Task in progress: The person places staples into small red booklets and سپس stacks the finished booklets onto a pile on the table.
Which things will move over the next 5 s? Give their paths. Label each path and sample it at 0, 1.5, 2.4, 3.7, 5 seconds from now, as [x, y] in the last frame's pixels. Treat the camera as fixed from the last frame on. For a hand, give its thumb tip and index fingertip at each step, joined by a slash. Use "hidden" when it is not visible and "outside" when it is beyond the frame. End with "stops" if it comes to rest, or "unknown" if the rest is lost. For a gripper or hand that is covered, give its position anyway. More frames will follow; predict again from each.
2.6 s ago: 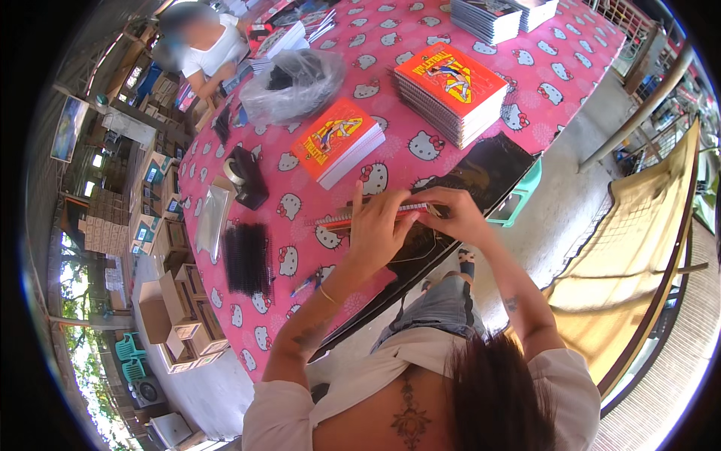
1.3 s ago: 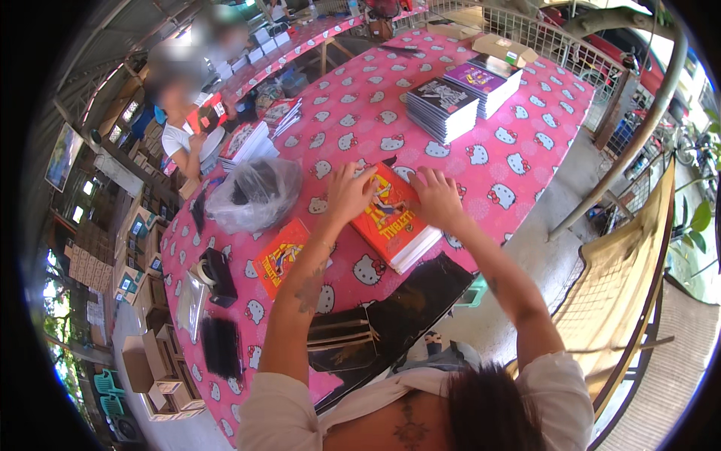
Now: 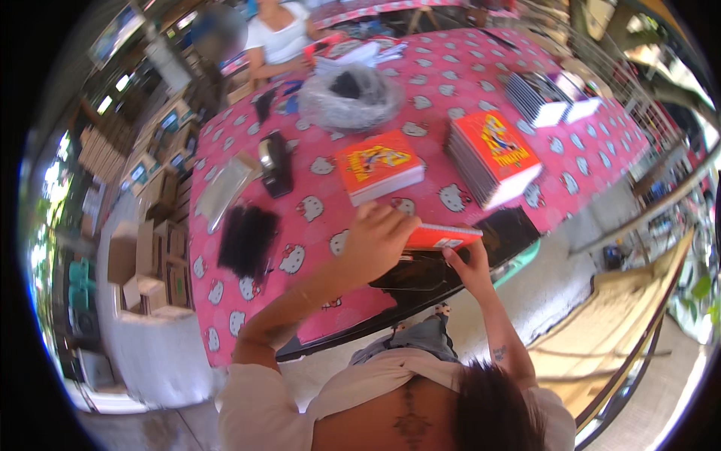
red-orange volleyball booklet: [428, 237] [416, 238] [417, 240] [407, 243] [400, 242]
thin black spiral binding coil: hidden hidden [352, 238] [350, 233] [395, 236]
left hand: [402, 236]/[414, 223] [358, 247]/[355, 238] [366, 241]/[365, 227] [400, 252]/[382, 215] [428, 271]/[418, 231]
right hand: [445, 251]/[455, 229] [375, 239]/[373, 234] [384, 242]/[383, 236] [423, 242]/[412, 231] [425, 246]/[426, 234]

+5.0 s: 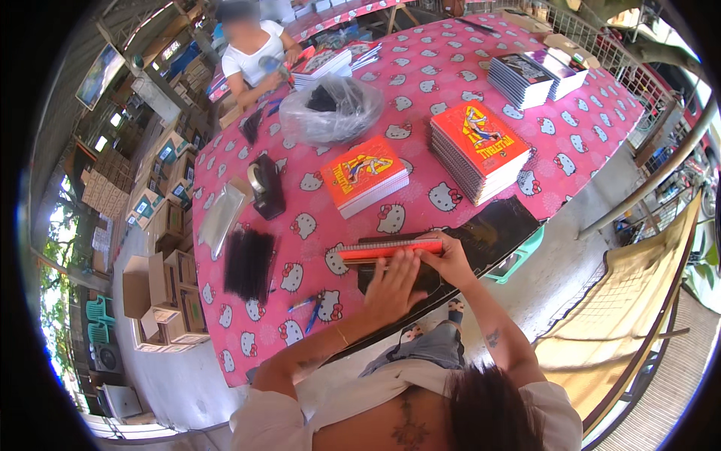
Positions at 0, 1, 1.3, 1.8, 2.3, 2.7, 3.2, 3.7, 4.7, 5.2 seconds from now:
red-orange volleyball booklet: [391, 250] [388, 252] [390, 252] [392, 252] [477, 134] stops
red-orange volleyball booklet: [363, 170] [363, 170] [363, 170] [363, 170] [363, 170] [363, 170] [372, 170] [415, 241] [409, 250] [399, 246]
left hand: [423, 275]/[408, 237] [428, 248]/[427, 237] [429, 252]/[425, 244] [418, 253]/[417, 245] [463, 163]/[474, 153] [448, 173]/[458, 159] [355, 187]/[362, 164] [390, 246]/[404, 231] [386, 262]/[390, 241] [291, 262]/[289, 259]
right hand: [418, 251]/[417, 238] [424, 256]/[422, 248] [445, 242]/[437, 233] [429, 246]/[433, 240] [512, 162]/[512, 143] [530, 166]/[536, 141] [440, 202]/[450, 172] [435, 248]/[437, 236] [426, 260]/[437, 227] [423, 257]/[433, 228]

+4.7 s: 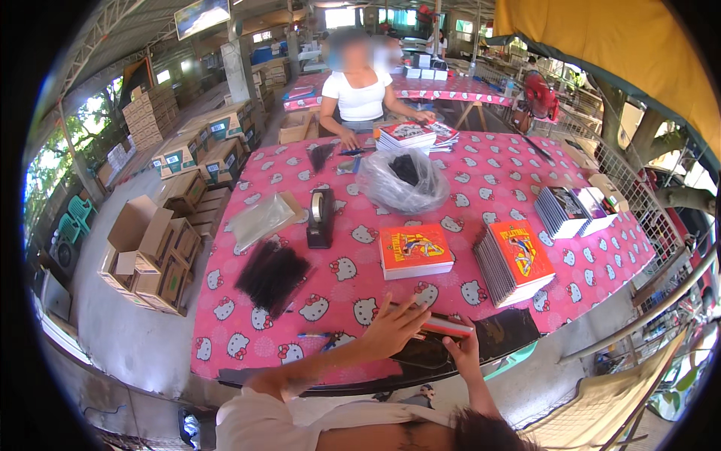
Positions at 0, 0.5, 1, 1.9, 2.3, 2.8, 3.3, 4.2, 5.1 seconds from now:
red-orange volleyball booklet: [437, 325] [423, 320] [427, 323] [428, 322] [430, 322] [428, 322] [428, 321] [425, 321] [417, 319]
left hand: [417, 328]/[430, 312] [314, 294]/[312, 291] [333, 292]/[334, 276] [373, 313]/[370, 312] [380, 319]/[378, 315] [376, 312]/[374, 305] [382, 312]/[385, 301] [390, 323]/[389, 302] [409, 364]/[405, 329]
right hand: [444, 338]/[461, 314] [440, 335]/[456, 314] [398, 323]/[400, 306] [389, 318]/[391, 312] [389, 319]/[391, 312] [390, 318]/[392, 313] [398, 318]/[397, 311] [410, 318]/[405, 311] [426, 321]/[420, 309]

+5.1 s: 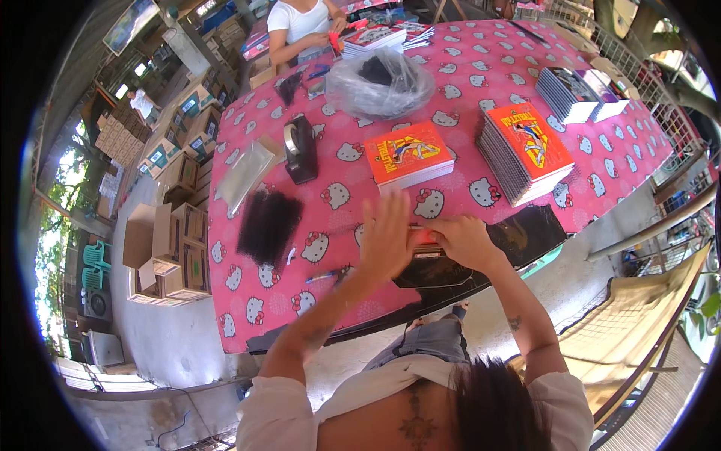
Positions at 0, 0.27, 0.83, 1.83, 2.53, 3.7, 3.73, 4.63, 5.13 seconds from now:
red-orange volleyball booklet: [422, 237] [425, 238] [438, 237] [419, 240] [422, 240] [552, 123] [546, 125] [531, 139] [531, 139]
red-orange volleyball booklet: [408, 152] [408, 152] [408, 152] [408, 152] [408, 152] [408, 152] [408, 152] [423, 159] [444, 221]
thin black spiral binding coil: hidden hidden [414, 231] [398, 230] [411, 234] hidden hidden hidden hidden
left hand: [425, 289]/[412, 250] [429, 249]/[410, 207] [433, 242]/[430, 222] [454, 268]/[445, 224] [464, 253]/[455, 218] [540, 97]/[533, 77] [536, 102]/[529, 83] [404, 167]/[414, 147] [428, 225]/[445, 203]
right hand: [432, 238]/[423, 225] [435, 237]/[429, 219] [456, 248]/[455, 231] [449, 249]/[443, 235] [453, 250]/[451, 232] [569, 128]/[561, 109] [562, 132]/[556, 113] [464, 199]/[481, 156] [468, 233]/[470, 216]

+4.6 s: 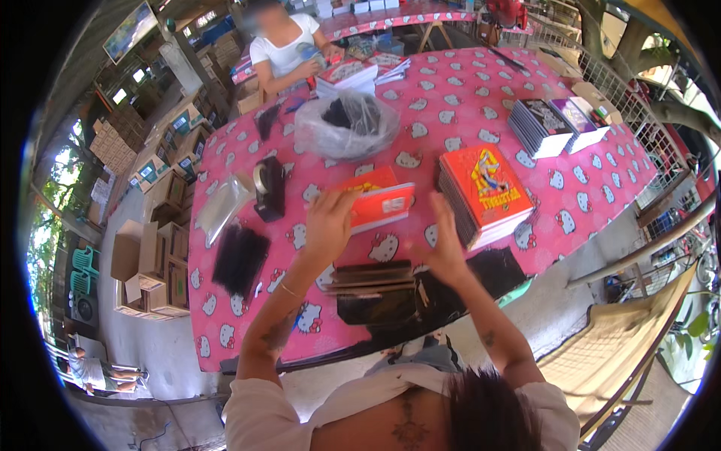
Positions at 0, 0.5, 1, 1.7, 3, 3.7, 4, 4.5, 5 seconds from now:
red-orange volleyball booklet: [370, 207] [383, 271] [391, 270] [391, 280] [378, 282] stops
left hand: [350, 217]/[359, 198] [361, 277]/[374, 259] [369, 279]/[379, 259] [320, 279]/[322, 270] [328, 288]/[326, 280] [335, 281]/[334, 268] [339, 284]/[339, 272] [344, 284]/[339, 266] [345, 282]/[343, 261]
right hand: [408, 248]/[425, 206] [415, 277]/[418, 261] [419, 276]/[423, 262] [410, 287]/[425, 258] [343, 281]/[344, 276] [349, 281]/[348, 277] [355, 282]/[349, 274] [368, 282]/[365, 274] [371, 278]/[368, 274]

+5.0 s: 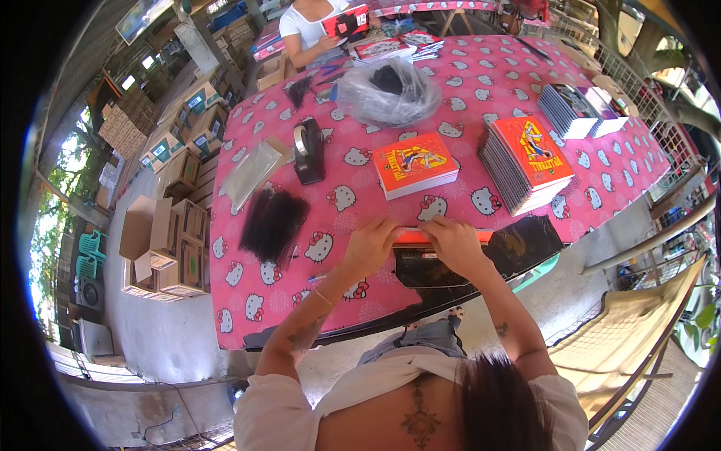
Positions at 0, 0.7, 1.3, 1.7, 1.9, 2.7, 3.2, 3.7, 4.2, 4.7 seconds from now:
thin black spiral binding coil: hidden [374, 230] hidden hidden hidden hidden [417, 232] [408, 230] [402, 228] [401, 230]
left hand: [400, 241]/[397, 219] [424, 249]/[406, 211] [429, 248]/[422, 209] [430, 254]/[430, 222] [429, 235]/[424, 219] [450, 252]/[438, 211] [472, 269]/[456, 231] [455, 262]/[444, 246] [458, 246]/[452, 238] [458, 252]/[452, 237]
right hand: [429, 236]/[426, 231] [447, 238]/[439, 228] [432, 239]/[431, 229] [430, 229]/[433, 217] [438, 234]/[444, 213] [461, 248]/[462, 237] [465, 253]/[464, 241] stops

